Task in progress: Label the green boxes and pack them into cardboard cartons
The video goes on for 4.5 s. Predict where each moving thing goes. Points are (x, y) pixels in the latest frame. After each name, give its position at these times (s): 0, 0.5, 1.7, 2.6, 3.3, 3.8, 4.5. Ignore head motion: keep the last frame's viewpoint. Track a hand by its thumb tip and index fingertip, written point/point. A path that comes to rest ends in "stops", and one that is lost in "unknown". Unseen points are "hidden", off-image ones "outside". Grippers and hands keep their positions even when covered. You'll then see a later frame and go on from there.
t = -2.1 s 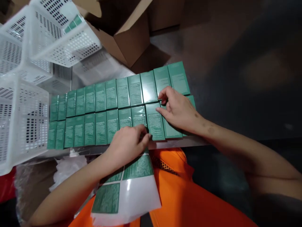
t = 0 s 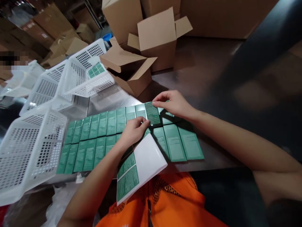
white label backing sheet: (139, 165) (143, 163) (148, 166) (135, 156) (143, 150) (100, 161) (149, 156)
green label sticker: (152, 113) (153, 115) (154, 118) (146, 114) stops
green label sticker: hidden hidden hidden (131, 132) (133, 134) (158, 121) (166, 113)
left hand: (149, 120)/(147, 127) (150, 120)/(146, 127) (148, 124)/(147, 129) (124, 118)/(125, 111) (131, 124)/(128, 113) (128, 119)/(130, 117) (165, 118)/(161, 126)
right hand: (152, 103)/(153, 103) (153, 103)/(154, 103) (154, 108)/(156, 95) (137, 126)/(136, 123) (139, 132)/(137, 131) (167, 107)/(168, 106) (164, 104)/(164, 102)

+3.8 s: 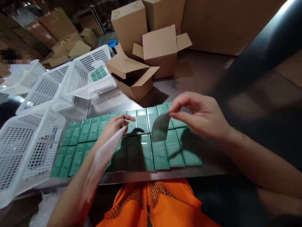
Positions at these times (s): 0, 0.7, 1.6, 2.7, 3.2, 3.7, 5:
white label backing sheet: (101, 164) (149, 160) (152, 164) (121, 147) (95, 163) (96, 160) (129, 179)
green label sticker: (160, 127) (162, 120) (163, 122) (160, 117) stops
green label sticker: hidden hidden hidden hidden (108, 181) (111, 178) outside
left hand: (131, 123)/(132, 121) (165, 123)/(161, 131) (163, 124)/(161, 130) (91, 113)/(94, 115) (69, 153)/(59, 141) (74, 171)/(63, 144) (117, 132)/(117, 140)
right hand: (170, 114)/(170, 113) (165, 110)/(164, 108) (166, 111)/(165, 111) (135, 163)/(138, 132) (119, 163)/(126, 149) (114, 162)/(121, 158) (259, 219)/(243, 222)

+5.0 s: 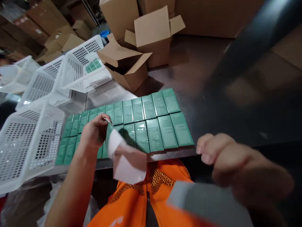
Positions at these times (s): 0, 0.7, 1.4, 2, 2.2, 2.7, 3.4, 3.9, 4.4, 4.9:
white label backing sheet: (125, 158) (151, 187) (154, 187) (151, 157) (151, 152) (156, 140) (176, 186) (179, 188) (180, 187) (180, 184)
green label sticker: (203, 202) (169, 133) (169, 135) (170, 127) stops
green label sticker: hidden (148, 180) (151, 180) (154, 148) (156, 139) (164, 177) (184, 128) (179, 135) stops
green label sticker: hidden hidden hidden (146, 134) (147, 131) (145, 124) (172, 158) (175, 161) (176, 161) (176, 156)
left hand: (112, 117)/(113, 124) (167, 142)/(161, 151) (167, 143)/(162, 150) (141, 112)/(146, 122) (141, 110)/(145, 118) (139, 102)/(143, 112) (183, 137)/(177, 143) (181, 140)/(175, 149) (180, 140)/(177, 148) (179, 134)/(175, 142)
right hand: (227, 166)/(216, 173) (167, 122)/(167, 123) (167, 125)/(170, 126) (163, 150)/(168, 138) (166, 139)/(166, 135) (188, 161)/(182, 168) (190, 119)/(189, 115) (182, 123)/(184, 122) (182, 123)/(184, 123) (182, 122)/(189, 111)

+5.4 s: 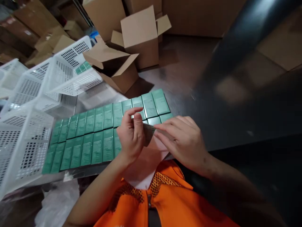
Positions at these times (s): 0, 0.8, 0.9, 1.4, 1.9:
white label backing sheet: (146, 159) (132, 163) (131, 164) (146, 148) (149, 147)
green label sticker: (149, 133) (167, 106) (167, 100) (163, 102) (163, 104)
right hand: (159, 131)/(156, 129) (170, 94)/(173, 92) (163, 89)/(166, 87) (162, 91)/(164, 92) (162, 95)/(162, 94)

